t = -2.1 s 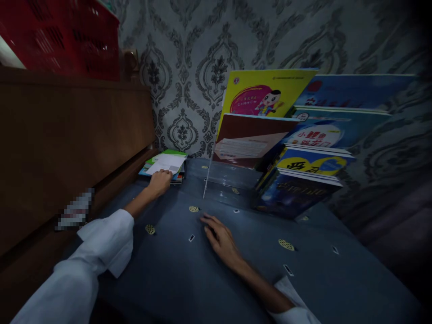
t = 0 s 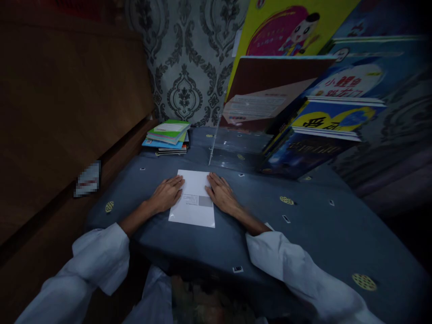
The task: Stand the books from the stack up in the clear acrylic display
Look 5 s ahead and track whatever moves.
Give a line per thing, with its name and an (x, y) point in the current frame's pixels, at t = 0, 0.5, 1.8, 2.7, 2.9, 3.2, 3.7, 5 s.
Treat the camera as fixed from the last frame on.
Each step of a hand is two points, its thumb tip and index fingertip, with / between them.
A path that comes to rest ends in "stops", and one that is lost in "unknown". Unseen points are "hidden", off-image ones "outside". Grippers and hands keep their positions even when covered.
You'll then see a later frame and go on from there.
left hand: (180, 190)/(186, 182) (174, 223)/(181, 214) (188, 235)/(201, 224) (185, 190)/(189, 184) (195, 186)/(199, 181) (205, 187)/(213, 181) (201, 186)/(208, 179) (207, 188)/(207, 177)
right hand: (207, 187)/(205, 176) (207, 188)/(205, 178) (211, 236)/(197, 225) (212, 237)/(199, 224) (213, 237)/(200, 224) (212, 236)/(199, 222) (212, 201)/(205, 192) (217, 236)/(207, 220)

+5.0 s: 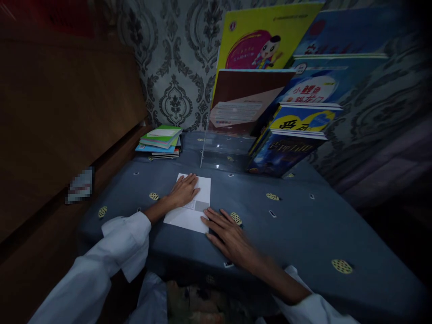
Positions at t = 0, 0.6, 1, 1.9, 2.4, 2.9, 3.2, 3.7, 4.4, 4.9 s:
white manual booklet: (190, 201) (187, 204) (186, 205) (191, 198) (188, 210) (189, 210) (188, 211) (188, 214) (190, 221) (203, 210)
left hand: (198, 189)/(199, 179) (182, 194)/(184, 183) (183, 238)/(185, 207) (169, 194)/(176, 193) (171, 193)/(165, 178) (175, 202)/(177, 190) (175, 201)/(178, 190) (175, 206)/(177, 194) (171, 193)/(167, 185) (193, 199)/(197, 193)
right hand: (209, 233)/(199, 219) (209, 233)/(199, 218) (207, 231)/(200, 218) (224, 221)/(213, 212) (210, 215)/(207, 201) (181, 201)/(174, 190) (196, 202)/(192, 189) (209, 252)/(195, 235) (209, 253)/(198, 241) (221, 220)/(219, 200)

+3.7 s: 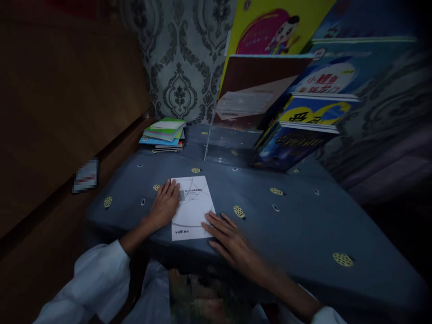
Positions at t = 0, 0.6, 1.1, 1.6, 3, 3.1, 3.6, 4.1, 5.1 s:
white manual booklet: (192, 206) (195, 213) (208, 202) (261, 81) (247, 99) stops
green children's picture book: (165, 127) (165, 127) (165, 127) (165, 127) (165, 127) (165, 127) (168, 127) (169, 127) (169, 138)
left hand: (178, 198)/(181, 187) (175, 185)/(170, 178) (198, 191)/(202, 186) (229, 86)/(238, 82) (215, 112)/(217, 107) (208, 123)/(211, 116) (177, 140)/(172, 129) (174, 139)/(171, 139) (162, 144)/(155, 136)
right hand: (212, 242)/(199, 226) (213, 244)/(202, 232) (224, 213)/(222, 193) (279, 101)/(275, 104) (264, 111)/(273, 88) (262, 115)/(272, 92) (226, 156)/(222, 142) (209, 174)/(203, 165) (208, 181)/(201, 175)

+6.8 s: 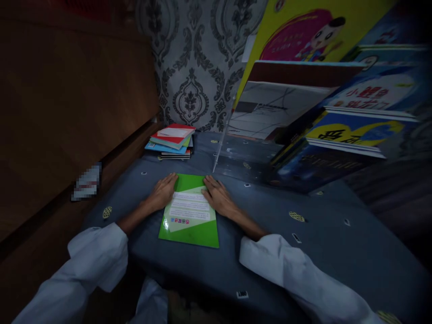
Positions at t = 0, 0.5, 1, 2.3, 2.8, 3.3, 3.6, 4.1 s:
green children's picture book: (190, 208) (189, 212) (193, 192) (193, 212) stops
left hand: (171, 189)/(177, 177) (174, 184)/(176, 171) (178, 176)/(180, 163) (173, 185)/(181, 183) (180, 188)/(186, 181) (198, 192)/(211, 183) (203, 205)/(219, 201) (188, 205)/(201, 200)
right hand: (202, 191)/(201, 180) (199, 228)/(204, 198) (213, 195)/(213, 184) (197, 192)/(192, 182) (210, 192)/(204, 181) (214, 190)/(209, 176) (215, 187)/(209, 176) (209, 192)/(205, 180)

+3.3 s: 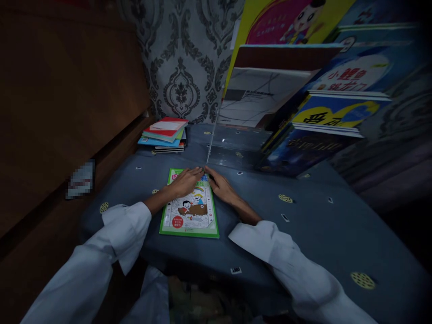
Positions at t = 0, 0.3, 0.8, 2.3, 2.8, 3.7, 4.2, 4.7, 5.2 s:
green children's picture book: (190, 201) (189, 201) (189, 201) (187, 202) (188, 200) (180, 199) (174, 201) (173, 200) (184, 203)
left hand: (193, 183)/(205, 174) (198, 195)/(213, 190) (184, 196)/(196, 191) (210, 253)/(209, 221) (187, 192)/(189, 180) (190, 184)/(189, 175) (203, 198)/(197, 192) (200, 188)/(195, 194) (172, 189)/(171, 188)
right hand: (209, 180)/(203, 167) (209, 177)/(203, 167) (204, 182)/(199, 171) (214, 246)/(204, 225) (214, 236)/(202, 225) (207, 183)/(201, 178) (216, 181)/(209, 176) (221, 177)/(214, 173) (211, 185)/(205, 182)

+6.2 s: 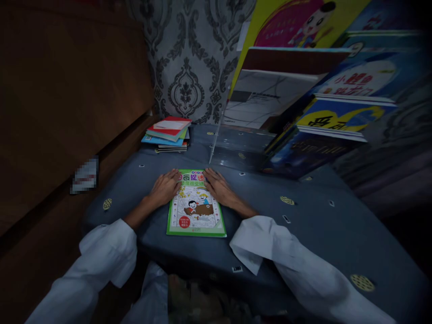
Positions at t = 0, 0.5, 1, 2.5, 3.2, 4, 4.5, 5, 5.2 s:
green children's picture book: (195, 201) (194, 200) (194, 202) (197, 244) (196, 199) (204, 198) (210, 210) stops
left hand: (179, 183)/(181, 175) (180, 183)/(181, 175) (193, 202)/(198, 193) (166, 273)/(184, 262) (175, 174)/(176, 163) (203, 184)/(203, 172) (202, 190)/(200, 183) (194, 191)/(198, 185) (197, 191)/(198, 184)
right hand: (204, 183)/(199, 173) (221, 229)/(210, 211) (233, 250)/(220, 229) (230, 269)/(214, 250) (215, 214)/(216, 203) (214, 217)/(214, 199) (208, 199)/(201, 185) (205, 196)/(212, 178) (207, 196)/(217, 178)

